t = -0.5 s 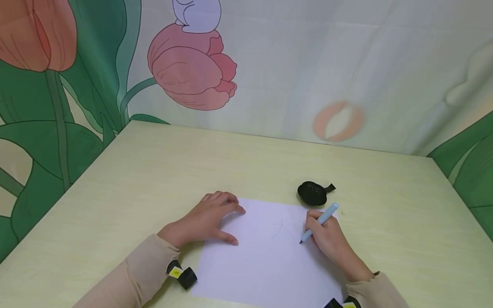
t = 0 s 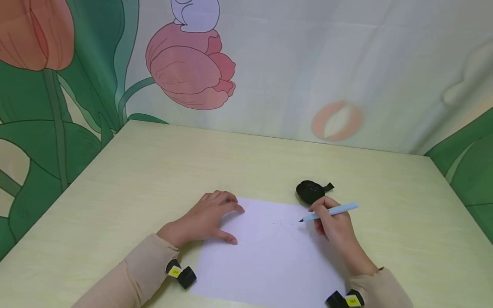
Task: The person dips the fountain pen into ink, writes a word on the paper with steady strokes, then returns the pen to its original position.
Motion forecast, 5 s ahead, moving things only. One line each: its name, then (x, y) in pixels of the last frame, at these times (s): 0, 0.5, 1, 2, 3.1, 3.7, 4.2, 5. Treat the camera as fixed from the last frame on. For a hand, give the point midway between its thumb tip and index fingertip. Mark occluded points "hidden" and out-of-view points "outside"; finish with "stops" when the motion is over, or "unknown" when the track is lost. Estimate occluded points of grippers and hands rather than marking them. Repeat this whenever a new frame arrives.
light blue fountain pen: (329, 212) (331, 209) (331, 204) (341, 193) (338, 199) (334, 201) stops
right hand: (307, 203) (309, 200) (312, 191) (331, 186) (333, 196) (330, 200) stops

